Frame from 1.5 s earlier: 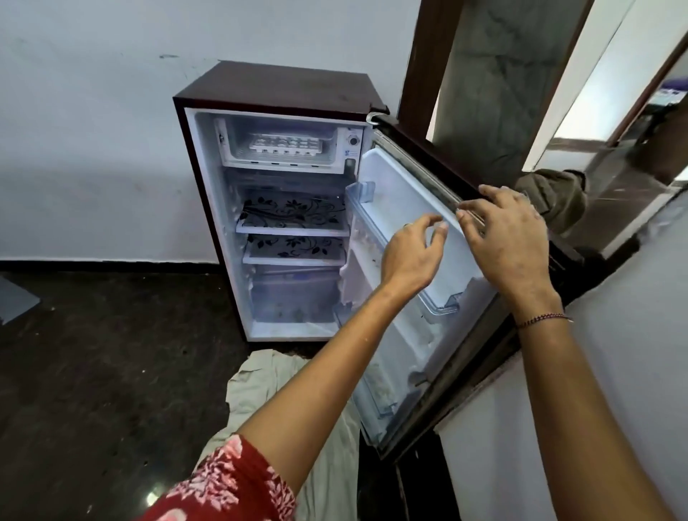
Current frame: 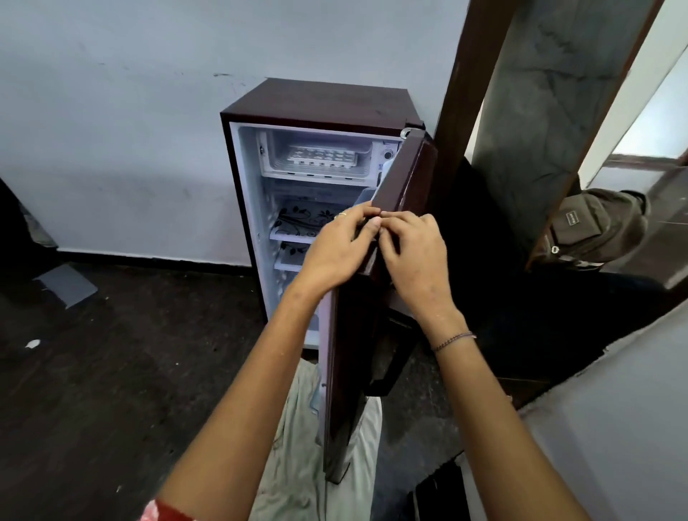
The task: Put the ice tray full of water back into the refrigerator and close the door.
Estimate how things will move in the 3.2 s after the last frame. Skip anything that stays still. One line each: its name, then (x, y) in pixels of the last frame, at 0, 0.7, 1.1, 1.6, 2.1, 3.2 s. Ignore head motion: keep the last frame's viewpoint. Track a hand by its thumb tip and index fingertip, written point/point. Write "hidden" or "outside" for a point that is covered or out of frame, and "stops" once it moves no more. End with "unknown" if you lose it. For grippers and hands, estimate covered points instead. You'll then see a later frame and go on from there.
maroon refrigerator door: (368, 290) (319, 254) (302, 242) (292, 215) (294, 195) (301, 185)
left hand: (381, 220)/(381, 212) (264, 189)/(275, 179) (225, 176)/(229, 173) (231, 199)/(199, 191) (227, 179)/(240, 202) (221, 168)/(243, 183)
right hand: (383, 228)/(378, 221) (292, 202)/(283, 188) (253, 184)/(254, 171) (230, 215)/(241, 217) (223, 236)/(224, 228) (226, 215)/(227, 205)

